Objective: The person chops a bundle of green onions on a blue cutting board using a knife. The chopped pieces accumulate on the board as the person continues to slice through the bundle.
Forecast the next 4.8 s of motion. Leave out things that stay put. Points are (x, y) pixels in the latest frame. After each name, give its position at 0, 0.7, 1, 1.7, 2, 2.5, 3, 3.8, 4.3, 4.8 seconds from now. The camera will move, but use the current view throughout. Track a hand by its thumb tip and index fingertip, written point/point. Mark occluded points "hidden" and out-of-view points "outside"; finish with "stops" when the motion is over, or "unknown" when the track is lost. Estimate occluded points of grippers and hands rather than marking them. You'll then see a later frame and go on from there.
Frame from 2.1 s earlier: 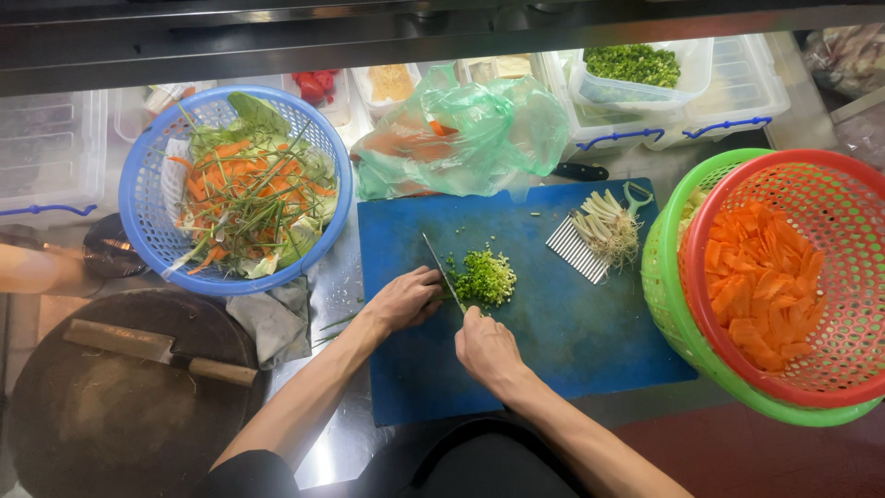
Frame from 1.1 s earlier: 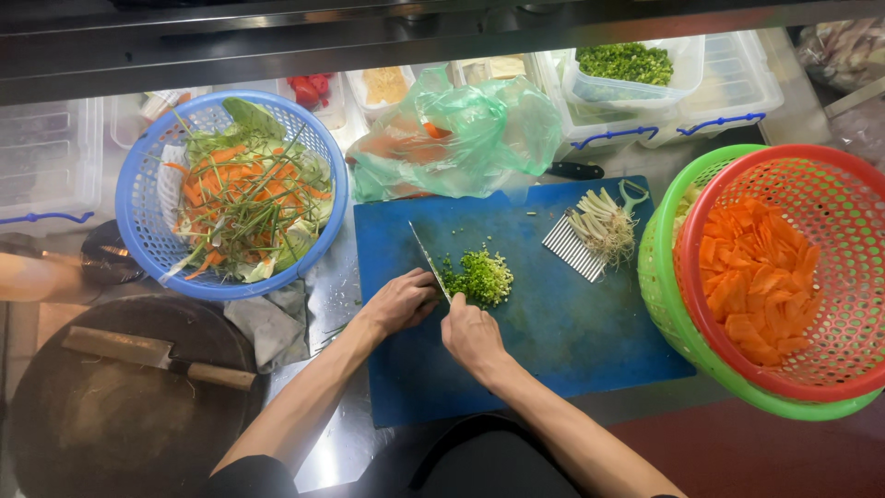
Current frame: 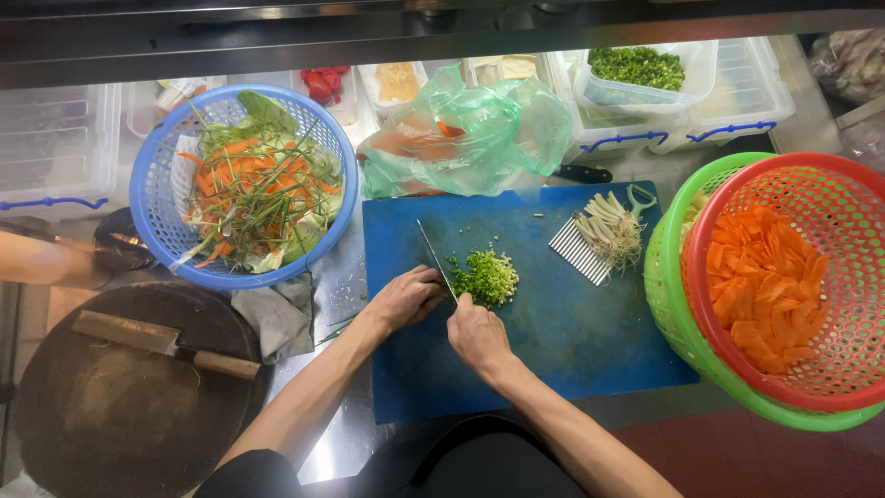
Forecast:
black-handled kitchen knife: (442, 271) (447, 285) (450, 285) (444, 282) (438, 272) (435, 272) (444, 283) (470, 276) (478, 272) (464, 279)
right hand: (458, 315)/(464, 312) (469, 331)/(473, 331) (466, 332)/(472, 333) (460, 329)/(468, 327) (455, 318)/(461, 318) (451, 315)/(459, 314) (463, 330)/(468, 330) (485, 319)/(490, 317) (495, 319)/(499, 317) (483, 324)/(488, 332)

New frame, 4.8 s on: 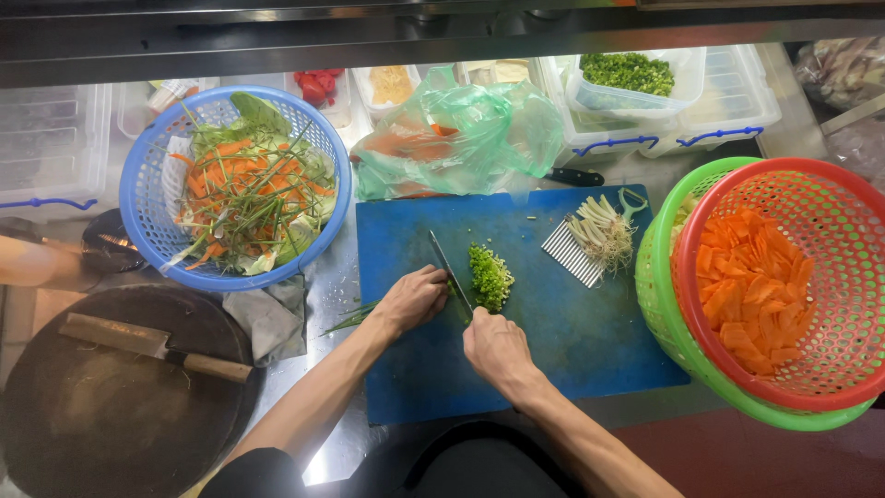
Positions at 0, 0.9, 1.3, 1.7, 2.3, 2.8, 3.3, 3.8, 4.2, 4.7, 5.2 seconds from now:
black-handled kitchen knife: (455, 281) (454, 281) (447, 267) (443, 275) (455, 291) (458, 274) (448, 286) (443, 280) (439, 272) (451, 279) (440, 288)
left hand: (448, 295)/(442, 298) (446, 291)/(439, 298) (445, 292)/(440, 298) (444, 292)/(439, 296) (445, 293)/(440, 296) (441, 305)/(430, 298) (440, 296)/(433, 300) (439, 296)/(432, 300) (440, 294)/(434, 298) (434, 297)/(432, 297) (433, 300)/(424, 304)
right hand: (475, 326)/(480, 333) (471, 328)/(476, 331) (462, 312)/(466, 313) (459, 322)/(464, 321) (470, 341)/(475, 338) (475, 322)/(478, 316) (466, 336)/(471, 337) (464, 329)/(467, 330) (454, 317)/(457, 318) (468, 325)/(471, 327) (461, 337)/(467, 340)

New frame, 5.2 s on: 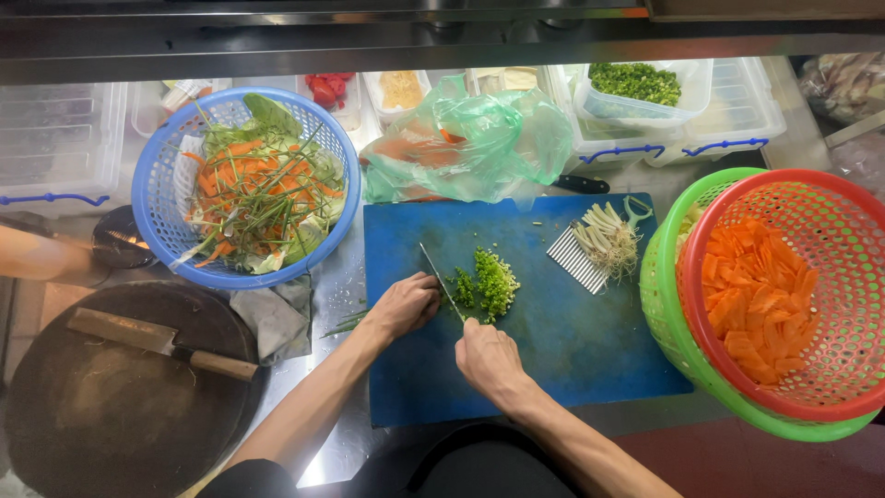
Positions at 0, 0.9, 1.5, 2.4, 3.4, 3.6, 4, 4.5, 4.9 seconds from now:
black-handled kitchen knife: (447, 290) (437, 278) (435, 279) (452, 304) (465, 292) (459, 287) (447, 296) (439, 279) (442, 283)
left hand: (439, 303)/(430, 307) (439, 304)/(429, 307) (439, 303)/(429, 308) (415, 273)/(419, 268) (433, 306)/(429, 296) (433, 309)/(427, 296) (436, 305)/(429, 302) stops
right hand: (467, 340)/(473, 343) (453, 324)/(456, 320) (450, 324)/(456, 324) (470, 354)/(472, 348) (481, 342)/(483, 332) (475, 335)/(478, 328) (467, 348)/(472, 344) (453, 325)/(457, 320) (459, 335)/(463, 329)

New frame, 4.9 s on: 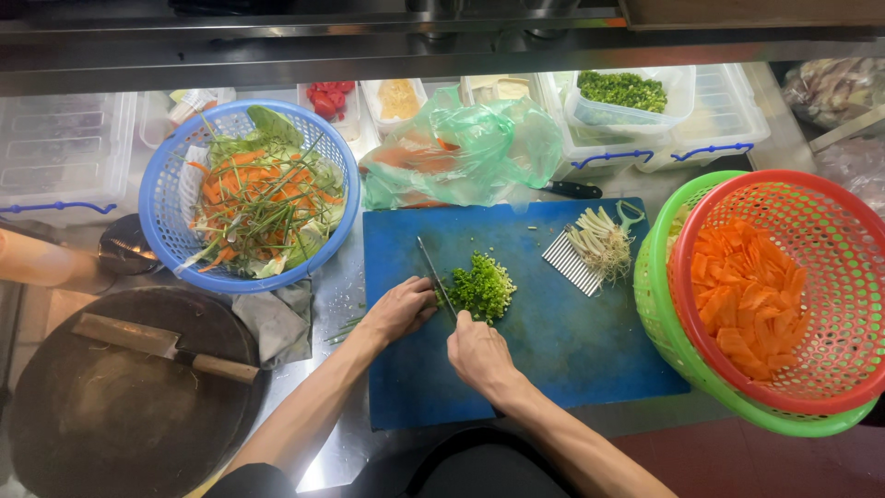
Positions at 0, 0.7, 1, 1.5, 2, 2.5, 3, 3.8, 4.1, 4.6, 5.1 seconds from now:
black-handled kitchen knife: (441, 285) (437, 277) (442, 282) (433, 296) (437, 280) (463, 284) (454, 296) (453, 295) (442, 278) (451, 290) (448, 270)
right hand: (459, 335)/(462, 330) (455, 322)/(457, 318) (459, 329)/(463, 321) (451, 346)/(458, 335) (454, 326)/(458, 322) (478, 331)/(481, 321) (473, 345)/(478, 337) (471, 345)/(476, 343) (458, 323)/(465, 318) (466, 338)/(473, 336) (463, 314)/(467, 311)

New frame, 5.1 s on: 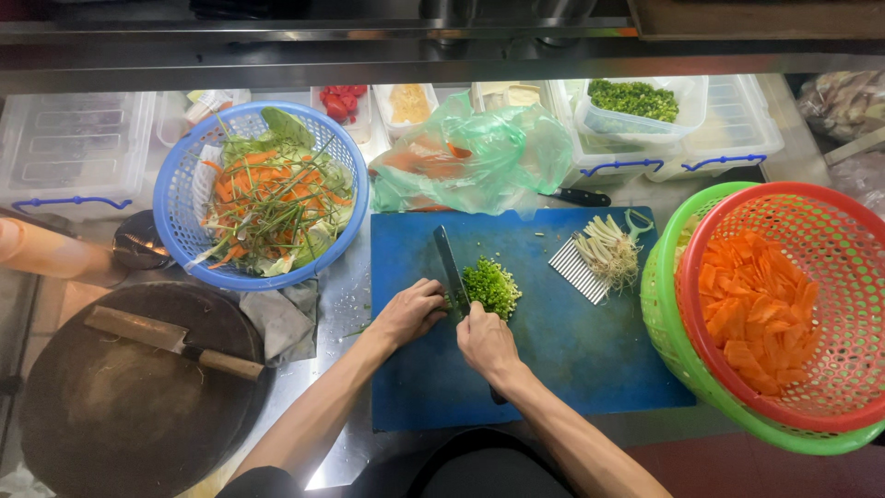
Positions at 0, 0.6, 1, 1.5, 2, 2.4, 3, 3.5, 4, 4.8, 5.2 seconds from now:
black-handled kitchen knife: (454, 275) (447, 291) (450, 286) (441, 281) (448, 298) (445, 286) (457, 288) (446, 297) (449, 300) (439, 290) (445, 285)
right hand: (468, 320)/(472, 316) (462, 341)/(468, 336) (467, 332)/(471, 334) (454, 326)/(460, 322) (463, 347)/(467, 343) (457, 334)/(463, 328) (473, 337)/(477, 327) (461, 345)/(468, 337) (466, 350)/(470, 347) (453, 338)/(460, 334) (460, 333)/(465, 328)

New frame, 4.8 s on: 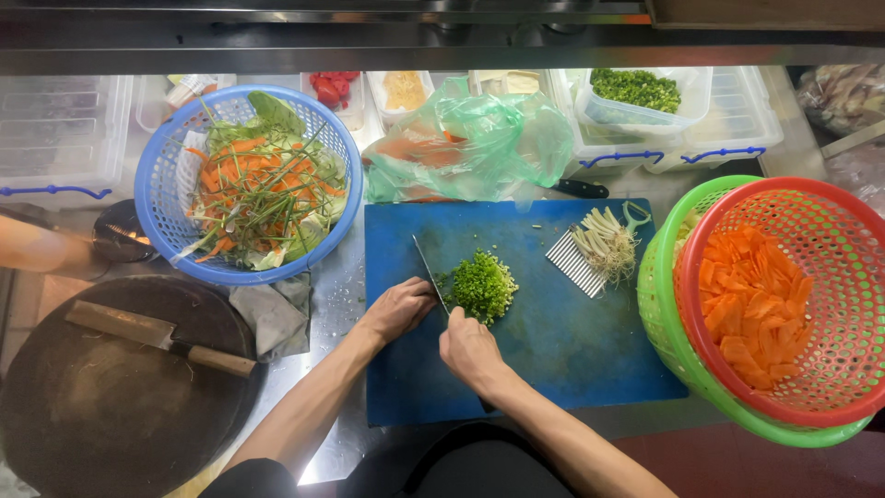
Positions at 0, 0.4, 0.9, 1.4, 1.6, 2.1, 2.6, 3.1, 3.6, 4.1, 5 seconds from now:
black-handled kitchen knife: (436, 284) (441, 279) (464, 282) (451, 293) (444, 276) (443, 278) (447, 285) (448, 286) (445, 283) (441, 275) (453, 288)
bundle of green onions: (412, 304) (413, 304) (426, 298) (424, 298) (424, 298) (423, 299) (424, 299) stops
left hand: (436, 302)/(431, 306) (436, 300)/(432, 304) (445, 302)/(437, 300) (443, 305)/(436, 307) (441, 305)/(434, 307) (441, 303)/(434, 307) (442, 303)/(433, 307) (441, 301)/(434, 306) (441, 301)/(433, 306) (442, 299)/(435, 305) (425, 283)/(422, 283)
right hand: (449, 332)/(456, 328) (457, 328)/(461, 322) (477, 332)/(481, 323) (466, 343)/(473, 335) (457, 322)/(462, 317) (458, 324)/(463, 319) (463, 332)/(468, 329) (464, 337)/(470, 334) (465, 332)/(470, 330) (457, 323)/(462, 312) (467, 338)/(472, 326)

